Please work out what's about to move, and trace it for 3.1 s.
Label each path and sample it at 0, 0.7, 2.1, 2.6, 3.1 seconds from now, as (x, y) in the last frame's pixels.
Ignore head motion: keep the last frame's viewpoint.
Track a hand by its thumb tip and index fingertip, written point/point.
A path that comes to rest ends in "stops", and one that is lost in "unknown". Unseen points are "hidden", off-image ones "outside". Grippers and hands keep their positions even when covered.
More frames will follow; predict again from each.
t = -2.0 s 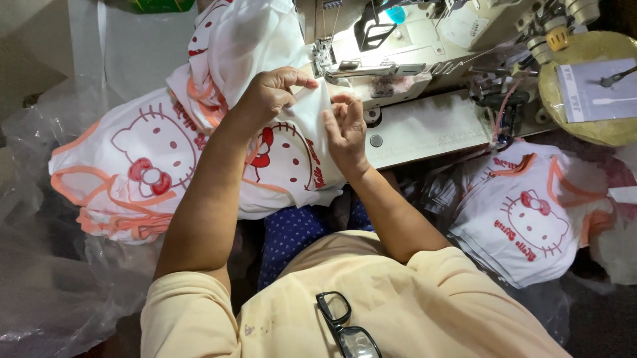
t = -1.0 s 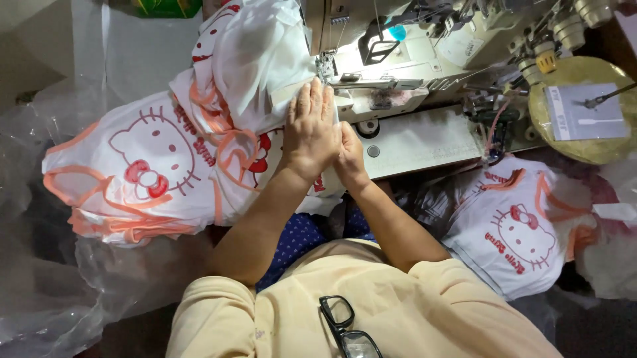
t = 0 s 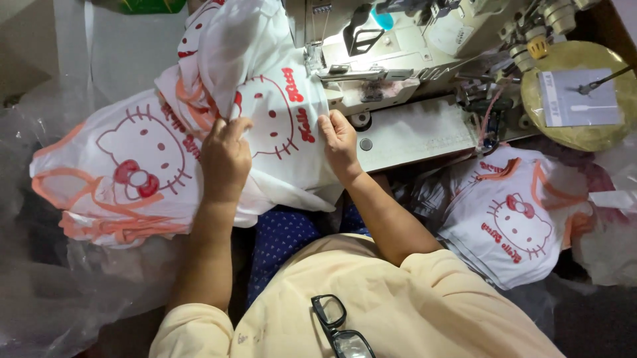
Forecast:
white Hello Kitty shirt with orange trim: (271, 124) (264, 114) (267, 117) (265, 102) (255, 82)
left hand: (238, 140)/(250, 125) (268, 202)/(272, 195) (280, 177)/(293, 159) (267, 143)/(277, 114) (264, 96)/(269, 72)

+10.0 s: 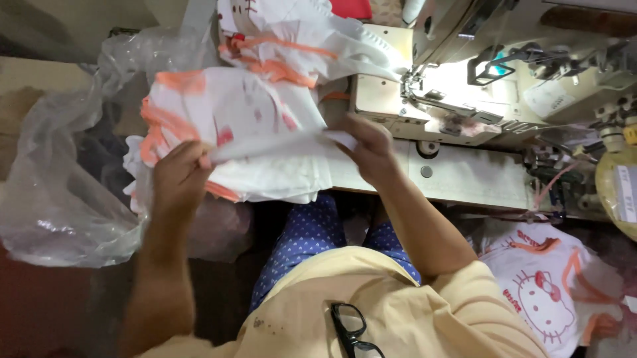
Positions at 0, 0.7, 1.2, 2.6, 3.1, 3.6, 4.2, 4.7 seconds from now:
white Hello Kitty shirt with orange trim: (249, 124) (354, 236) (344, 157) (342, 150) (353, 138) (348, 122) (354, 102) (360, 108)
left hand: (219, 158)/(216, 154) (284, 201)/(285, 207) (398, 100)/(407, 81) (414, 115)/(407, 87) (361, 135)/(366, 132) (319, 109)/(333, 102) (334, 83)/(349, 51) (333, 174)/(355, 161)
right hand: (334, 140)/(324, 131) (461, 196)/(474, 183) (401, 117)/(412, 99) (411, 121)/(401, 129) (404, 122)/(396, 130) (402, 125)/(395, 132) (403, 122)/(402, 138) (404, 150)/(419, 139)

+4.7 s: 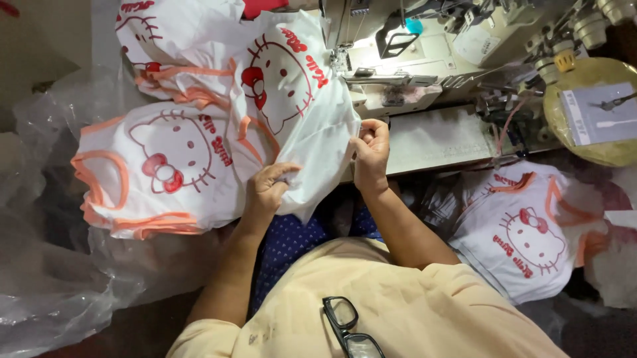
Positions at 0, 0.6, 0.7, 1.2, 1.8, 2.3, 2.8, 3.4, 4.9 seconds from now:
white Hello Kitty shirt with orange trim: (294, 111) (290, 118) (288, 116) (283, 97) (293, 95) (294, 86) (281, 63) (268, 47) (212, 16)
white Hello Kitty shirt with orange trim: (162, 164) (162, 164) (162, 164) (162, 164) (162, 164) (162, 164) (162, 164) (162, 164) (176, 143)
left hand: (285, 187)/(301, 168) (272, 188)/(288, 169) (271, 185)/(289, 166) (282, 164)/(290, 122) (290, 185)/(310, 159) (272, 152)/(290, 126) (300, 96)/(309, 80) (317, 94)/(328, 83) (122, 195)/(125, 190)
right hand: (352, 140)/(364, 124) (349, 137)/(344, 144) (345, 140)/(342, 147) (347, 108)/(345, 122) (353, 122)/(345, 126) (347, 116)/(343, 126) (345, 111)/(341, 120) (348, 110)/(351, 128) (277, 117)/(265, 115)

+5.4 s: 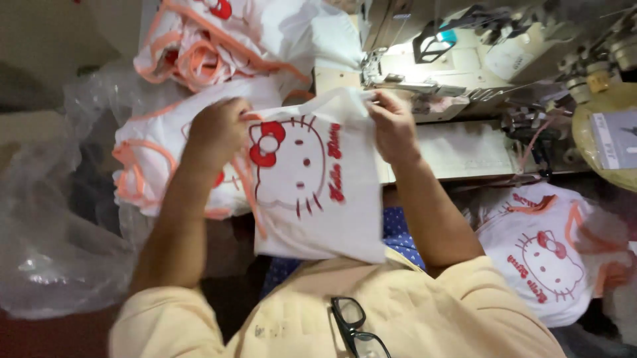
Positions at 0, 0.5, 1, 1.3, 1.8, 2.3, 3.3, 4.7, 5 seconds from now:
white Hello Kitty shirt with orange trim: (309, 174) (314, 149) (320, 150) (316, 149) (315, 140) (328, 124) (328, 105) (340, 120) (336, 121)
left hand: (253, 128)/(259, 116) (350, 87)/(354, 84) (366, 81)/(369, 82) (361, 107)/(364, 100) (374, 108)/(367, 82) (292, 136)/(303, 129) (319, 192)/(329, 175) (299, 168)/(314, 162) (294, 174)/(309, 166)
right hand: (366, 107)/(361, 96) (363, 116)/(370, 107) (370, 114)/(363, 126) (365, 133)/(359, 138) (375, 119)/(367, 130) (369, 116)/(364, 129) (372, 118)/(365, 127) (397, 151)/(389, 145) (374, 133)/(380, 129)

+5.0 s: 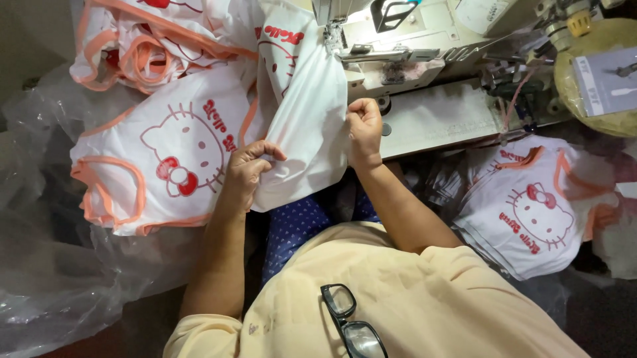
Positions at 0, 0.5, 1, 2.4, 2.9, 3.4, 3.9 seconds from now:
white Hello Kitty shirt with orange trim: (302, 109) (301, 105) (302, 104) (284, 62) (225, 54) (221, 59) (221, 59)
white Hello Kitty shirt with orange trim: (169, 154) (169, 154) (169, 154) (169, 154) (169, 154) (155, 165) (228, 278)
left hand: (268, 171)/(283, 160) (268, 163)/(286, 153) (265, 155)/(282, 143) (278, 76)/(295, 49) (158, 54)/(155, 52) (252, 179)/(243, 168) (176, 318)/(172, 295)
right hand: (349, 112)/(355, 106) (349, 109)/(346, 117) (350, 106)/(345, 115) (348, 91)/(348, 109) (326, 120)/(324, 126) (259, 159)/(244, 142) (435, 231)/(382, 214)

